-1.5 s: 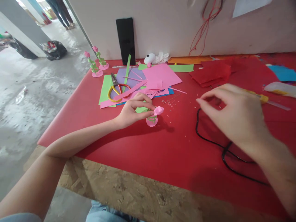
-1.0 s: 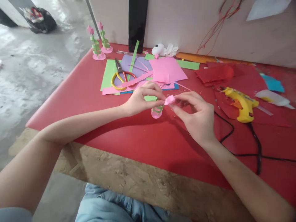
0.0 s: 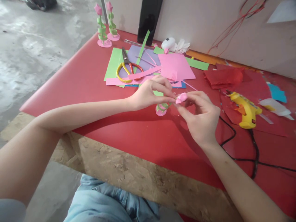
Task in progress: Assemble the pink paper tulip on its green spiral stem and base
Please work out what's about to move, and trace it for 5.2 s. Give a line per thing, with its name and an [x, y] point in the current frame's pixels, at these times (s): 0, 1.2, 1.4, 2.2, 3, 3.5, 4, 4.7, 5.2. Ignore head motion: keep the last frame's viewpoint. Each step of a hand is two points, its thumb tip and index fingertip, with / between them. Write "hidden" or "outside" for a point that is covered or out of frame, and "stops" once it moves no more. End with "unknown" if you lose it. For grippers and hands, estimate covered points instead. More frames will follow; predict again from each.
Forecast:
pink paper tulip with green spiral stem and base: [169, 104] [169, 105] [169, 104] [172, 102] [176, 105] [176, 105] [176, 105] [176, 106] [174, 103]
left hand: [176, 103]/[175, 101] [178, 105]/[169, 99] [178, 105]/[169, 99] [164, 97]/[158, 98] [151, 105]/[154, 111] [151, 107]/[152, 114] stops
right hand: [173, 103]/[176, 99] [173, 104]/[175, 101] [174, 104]/[175, 101] [174, 102]/[170, 100] [182, 106]/[175, 107] [188, 104]/[176, 110] [186, 107]/[178, 107] [182, 111]/[175, 113] [180, 103]/[173, 105]

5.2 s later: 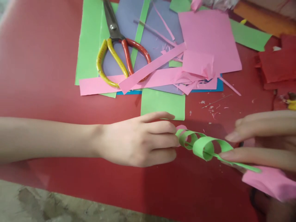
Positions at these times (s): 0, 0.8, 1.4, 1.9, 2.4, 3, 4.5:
pink paper tulip with green spiral stem and base: [220, 155] [226, 165] [222, 161] [222, 160] [221, 158] [216, 155] [211, 148]
left hand: [168, 152]/[167, 154] [211, 168]/[212, 160] [202, 160]/[196, 155] [202, 157]/[196, 153] [202, 157]/[199, 154] [209, 157]/[206, 154] [220, 157]/[226, 138]
right hand: [234, 155]/[213, 154] [233, 166]/[226, 164] [237, 173]/[221, 160] [245, 173]/[227, 153] [242, 164]/[228, 146] [256, 157]/[239, 137] [212, 150]/[206, 142]

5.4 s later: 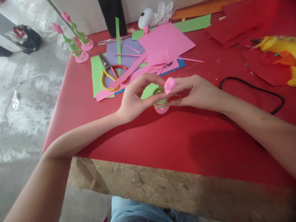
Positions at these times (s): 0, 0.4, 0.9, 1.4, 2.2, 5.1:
left hand: [167, 98]/[164, 87] [163, 91]/[163, 86] [162, 93]/[157, 87] [170, 101]/[168, 95] [174, 98]/[170, 92] [165, 96]/[163, 91]
right hand: [163, 105]/[161, 102] [163, 106]/[165, 104] [163, 106]/[163, 104] [164, 106]/[167, 106] [164, 105]/[162, 106] unknown

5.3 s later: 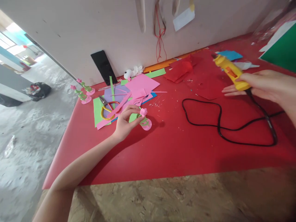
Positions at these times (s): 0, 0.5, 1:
yellow hot glue gun: [231, 71] [205, 88] [180, 110]
right hand: [231, 79]/[226, 83] [198, 109]/[204, 102] [175, 127]/[188, 116]

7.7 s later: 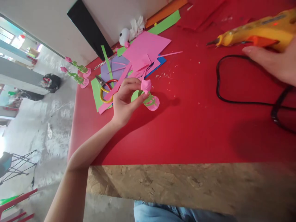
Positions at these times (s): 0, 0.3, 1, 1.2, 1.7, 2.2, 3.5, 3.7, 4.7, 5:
left hand: [148, 97]/[145, 89] [147, 96]/[145, 90] [146, 95]/[146, 92] [146, 95]/[146, 92] [145, 95]/[148, 94] [133, 88]/[144, 90] [140, 91]/[145, 91] [140, 91]/[146, 91] [74, 92]/[87, 95] [83, 95]/[87, 91]

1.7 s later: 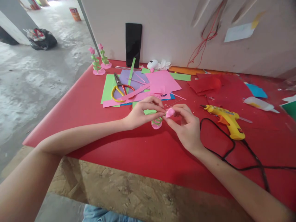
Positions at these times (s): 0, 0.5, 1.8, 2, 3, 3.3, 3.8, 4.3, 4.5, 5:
left hand: [164, 115]/[166, 116] [160, 106]/[163, 112] [159, 110]/[162, 112] [159, 110]/[162, 112] [96, 75]/[103, 83] [94, 79]/[97, 78] [97, 78]/[99, 76] stops

